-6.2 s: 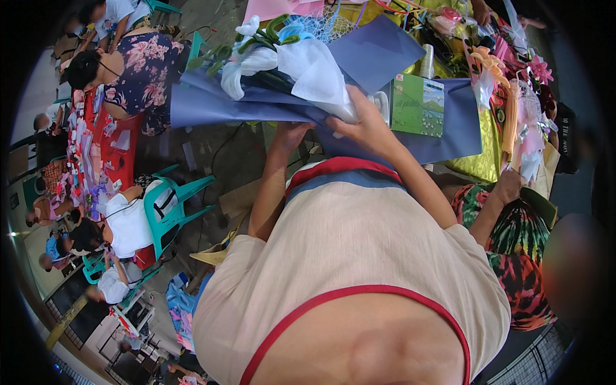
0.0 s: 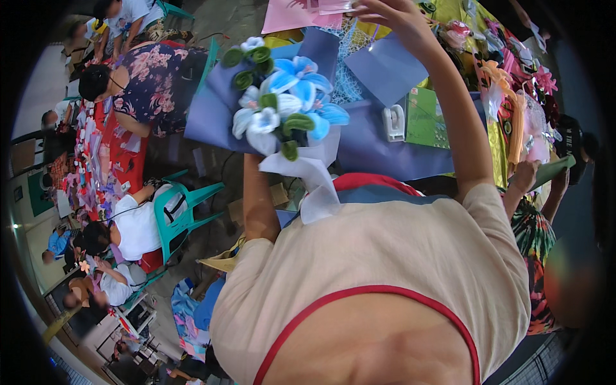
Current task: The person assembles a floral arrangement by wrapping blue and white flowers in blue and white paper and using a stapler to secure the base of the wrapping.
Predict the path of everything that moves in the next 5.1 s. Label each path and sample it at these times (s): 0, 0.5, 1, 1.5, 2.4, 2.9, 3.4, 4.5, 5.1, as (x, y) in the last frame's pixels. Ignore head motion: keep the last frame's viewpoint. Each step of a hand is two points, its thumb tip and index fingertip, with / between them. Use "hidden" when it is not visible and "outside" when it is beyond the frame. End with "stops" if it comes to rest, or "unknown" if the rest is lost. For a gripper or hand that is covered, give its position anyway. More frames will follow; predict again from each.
blue and white flower bouquet in paper wrap: hidden hidden hidden (362, 72) (353, 79) (327, 66) (284, 29) (366, 69) (370, 77)
strip of clear tape: hidden hidden hidden hidden hidden hidden (392, 174) (381, 210) (366, 214)
right hand: (357, 9)/(345, 1) (408, 113)/(409, 110) (395, 124)/(399, 137) (395, 129)/(398, 134) (400, 128)/(398, 125) (392, 128)/(387, 135) (396, 180)/(395, 184) (383, 225)/(382, 233) (367, 220)/(366, 229)

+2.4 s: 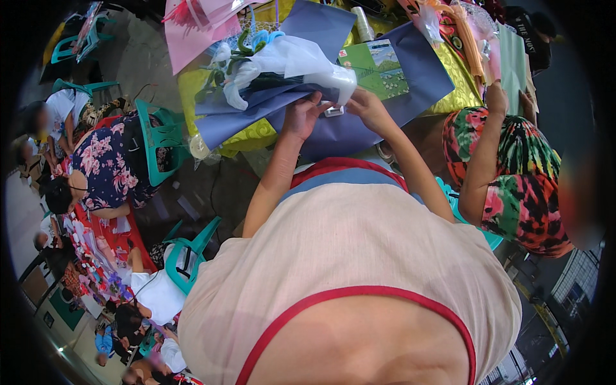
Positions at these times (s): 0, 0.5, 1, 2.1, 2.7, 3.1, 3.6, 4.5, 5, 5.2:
blue and white flower bouquet in paper wrap: (271, 77) (240, 79) (182, 69) (280, 59) (289, 64) (294, 68) (297, 68) stops
strip of clear tape: hidden hidden (356, 146) (367, 178) (356, 187) hidden hidden hidden (367, 169) (376, 199)
left hand: (317, 94)/(315, 84) (288, 80)/(273, 73) (221, 56)/(210, 41) (314, 79)/(312, 67) (321, 86)/(322, 76) (326, 93)/(326, 82) (333, 97)/(333, 82) (333, 99)/(336, 83) (331, 95)/(331, 82) (332, 94)/(333, 81)
right hand: (342, 99)/(339, 97) (333, 104)/(333, 111) (362, 151)/(363, 155) (375, 192)/(378, 199) (359, 193)/(362, 201) (362, 193)/(362, 198) (343, 132)/(348, 130) (341, 130)/(347, 137) (375, 185)/(375, 187) (389, 211)/(388, 213)

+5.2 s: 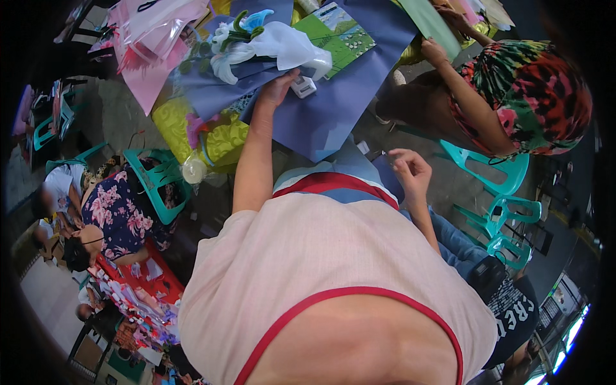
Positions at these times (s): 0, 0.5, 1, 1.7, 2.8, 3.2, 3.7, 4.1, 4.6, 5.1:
blue and white flower bouquet in paper wrap: (255, 58) (246, 59) (233, 65) (240, 63) (259, 61) (244, 69) (210, 100) (184, 125) (149, 146) (179, 107)
strip of clear tape: (378, 154) (393, 154) hidden hidden hidden hidden hidden hidden (277, 130) (293, 127)
left hand: (296, 71)/(293, 59) (286, 74)/(285, 62) (287, 93)/(285, 83) (287, 89)/(280, 80) (306, 95)/(304, 84) (291, 94)/(286, 85) (276, 108)/(262, 98) (264, 118)/(250, 106) (221, 129)/(213, 123) (241, 123)/(228, 112)
right hand: (397, 161)/(397, 164) (402, 158)/(406, 155) (300, 109)/(304, 99) (294, 99)/(308, 85) (319, 97)/(339, 84) (313, 108)/(323, 91) (337, 124)/(329, 94) (324, 142)/(319, 104) (332, 138)/(336, 129) (320, 122)/(351, 100)

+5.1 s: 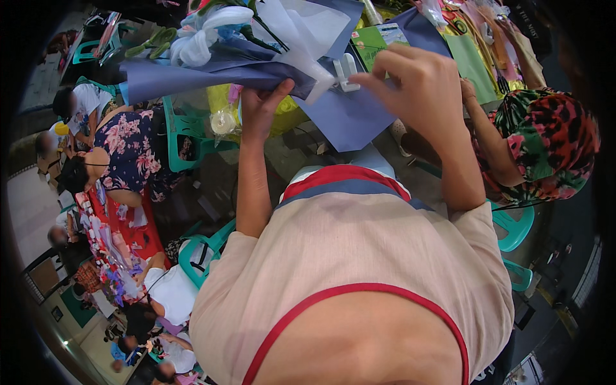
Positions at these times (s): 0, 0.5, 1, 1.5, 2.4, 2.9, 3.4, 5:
blue and white flower bouquet in paper wrap: (245, 50) (246, 62) (251, 63) (261, 64) (270, 59) (269, 60) (272, 52) (255, 76)
strip of clear tape: (339, 82) (336, 76) (338, 76) (348, 79) hidden hidden hidden (323, 91)
left hand: (290, 81)/(281, 72) (289, 99)/(279, 74) (295, 103)/(282, 70) (302, 103)/(287, 70) (310, 94)/(302, 80) (312, 98)/(301, 78) (317, 99)/(307, 77) (290, 114)/(292, 87)
right hand: (361, 83)/(387, 76) (352, 63)/(382, 53) (351, 67)/(380, 55) (366, 67)/(393, 55) (324, 101)/(359, 69) (330, 101)/(345, 70) (339, 90)/(356, 70) (328, 85)/(346, 83)

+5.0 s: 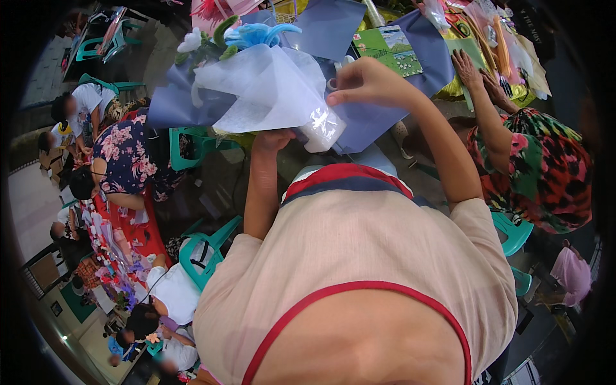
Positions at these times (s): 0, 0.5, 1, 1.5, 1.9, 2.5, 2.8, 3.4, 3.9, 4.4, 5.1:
blue and white flower bouquet in paper wrap: (255, 89) (254, 104) (250, 108) (233, 119) (223, 121) (234, 116) (232, 123) (229, 125) (230, 120) (228, 117) (222, 128)
strip of clear tape: (325, 108) (326, 140) (326, 142) (304, 155) (316, 139) (308, 139) (304, 146) (312, 137) (317, 138) (308, 128) (297, 134)
left hand: (291, 129)/(293, 100) (284, 132)/(291, 106) (271, 139)/(285, 117) (248, 126)/(273, 110) (251, 137)/(286, 137) (263, 114)/(286, 119) (264, 122)/(287, 125) (260, 129)/(284, 123) (267, 130)/(282, 132) (267, 124)/(284, 121) (264, 126)/(281, 116)
right hand: (330, 103)/(349, 98) (330, 135)/(334, 134) (336, 140)/(344, 128) (315, 152)/(330, 138) (329, 137)/(342, 131) (317, 130)/(336, 125) (310, 138)/(330, 132) (323, 129)/(349, 123) (325, 135)/(348, 118) (307, 136)/(336, 121) (296, 145)/(325, 131)

